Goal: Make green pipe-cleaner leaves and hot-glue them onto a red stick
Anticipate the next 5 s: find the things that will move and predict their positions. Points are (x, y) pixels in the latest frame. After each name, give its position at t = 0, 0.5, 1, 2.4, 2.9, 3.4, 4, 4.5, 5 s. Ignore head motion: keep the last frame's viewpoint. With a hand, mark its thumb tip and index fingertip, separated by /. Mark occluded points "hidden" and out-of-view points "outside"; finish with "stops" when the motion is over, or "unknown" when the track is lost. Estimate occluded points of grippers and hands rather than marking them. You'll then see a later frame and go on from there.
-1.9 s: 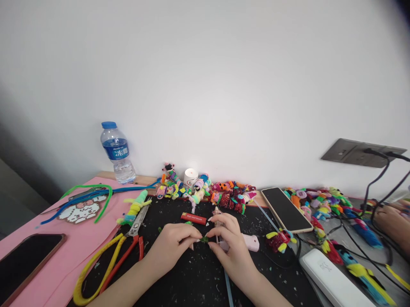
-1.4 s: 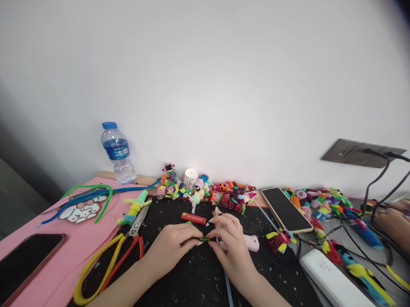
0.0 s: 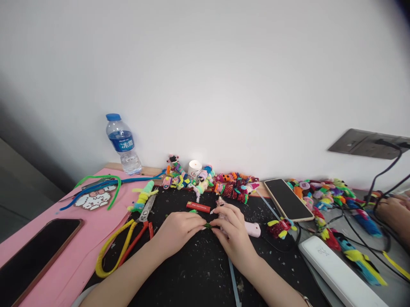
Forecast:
left hand: (204, 226)/(208, 226) (203, 227)/(207, 227) (203, 228)/(206, 230) (206, 232)/(208, 234) (205, 232)/(207, 236) (205, 230)/(210, 228) (200, 223)/(205, 225) (197, 227)/(202, 229) (197, 230)/(203, 228)
right hand: (217, 226)/(212, 226) (216, 226)/(211, 227) (218, 228)/(211, 228) (218, 230)/(213, 232) (218, 230)/(213, 233) (220, 228)/(214, 230) (220, 229)/(216, 216) (227, 223)/(220, 215) (218, 242)/(204, 236)

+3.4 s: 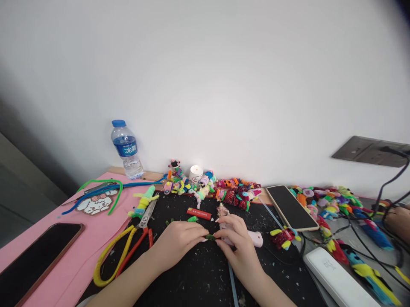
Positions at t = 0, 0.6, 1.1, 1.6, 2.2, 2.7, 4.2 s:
green pipe-cleaner leaf: (209, 237) (205, 231) (202, 239) stops
left hand: (205, 238)/(210, 236) (201, 231)/(205, 233) (197, 236)/(202, 237) (197, 239)/(203, 236) (189, 212)/(192, 214) (188, 215)/(185, 219) (214, 244)/(214, 249)
right hand: (220, 237)/(215, 239) (220, 237)/(216, 224) (228, 231)/(221, 223) (219, 252)/(204, 245) (223, 238)/(218, 245) (229, 235)/(221, 237) (226, 242)/(219, 246)

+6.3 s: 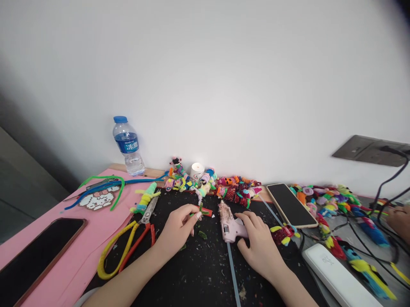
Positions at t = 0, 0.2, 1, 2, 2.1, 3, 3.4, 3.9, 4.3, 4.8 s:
green pipe-cleaner leaf: (201, 209) (200, 208) (207, 217) (207, 219) (207, 219) (206, 216) (205, 215) stops
pink hot glue gun: (231, 228) (231, 228) (242, 230) (241, 230) (241, 230) (242, 229) stops
left hand: (200, 214)/(201, 220) (200, 213)/(200, 218) (202, 218)/(206, 223) (204, 221)/(206, 229) (203, 221)/(206, 228) (202, 218)/(205, 225) stops
right hand: (246, 238)/(236, 217) (245, 239)/(234, 219) (235, 239)/(231, 233) (233, 238)/(226, 231) (233, 238)/(226, 229) (233, 236)/(227, 224) (235, 236)/(228, 225) (235, 236)/(229, 226) (235, 235)/(230, 225) (236, 233)/(231, 230)

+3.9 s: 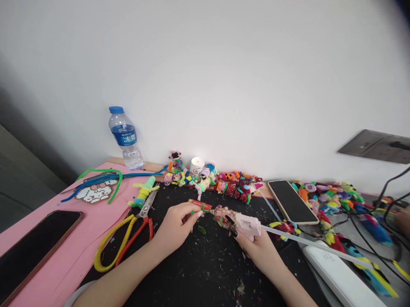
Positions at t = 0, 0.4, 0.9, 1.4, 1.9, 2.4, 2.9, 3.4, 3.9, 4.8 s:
green pipe-cleaner leaf: (204, 209) (204, 208) (203, 208) (202, 208) (214, 229) (216, 236) stops
pink hot glue gun: (242, 223) (242, 223) (242, 223) (229, 227) (226, 224) stops
left hand: (200, 213)/(203, 218) (200, 212)/(203, 217) (201, 212)/(204, 217) (202, 213)/(202, 219) (209, 233)/(205, 239) (211, 238)/(207, 245) (211, 237)/(207, 242) (211, 236)/(208, 243) (212, 237)/(208, 243) (210, 240)/(217, 233)
right hand: (235, 232)/(229, 221) (235, 231)/(229, 221) (235, 228)/(231, 225) (240, 233)/(233, 213) (229, 240)/(223, 216) (225, 239)/(216, 226) (228, 237)/(217, 226) (228, 237)/(220, 231) (227, 237)/(220, 233) (227, 238)/(221, 235)

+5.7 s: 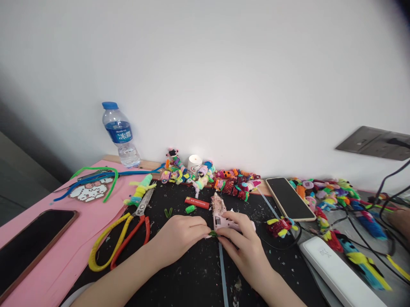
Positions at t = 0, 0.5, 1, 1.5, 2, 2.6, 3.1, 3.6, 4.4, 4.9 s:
left hand: (208, 234)/(211, 237) (208, 234)/(213, 237) (209, 234)/(214, 238) (209, 233)/(214, 238) (208, 233)/(212, 238) (209, 234)/(211, 239) (209, 234)/(210, 238) (209, 232)/(214, 233) (207, 232)/(213, 237) (210, 235)/(216, 229)

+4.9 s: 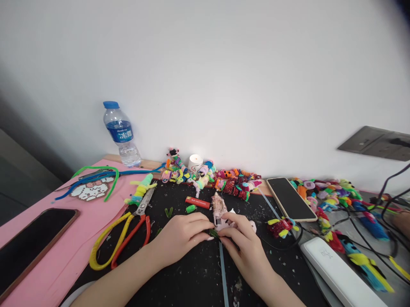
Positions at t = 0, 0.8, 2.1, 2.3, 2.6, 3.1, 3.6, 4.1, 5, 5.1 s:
left hand: (210, 235)/(216, 229) (209, 233)/(214, 236) (209, 236)/(214, 239) (210, 236)/(215, 239) (209, 237)/(214, 240) (210, 238)/(215, 242) (209, 237)/(215, 240) (209, 234)/(213, 237) (211, 237)/(215, 240) (210, 238)/(215, 241)

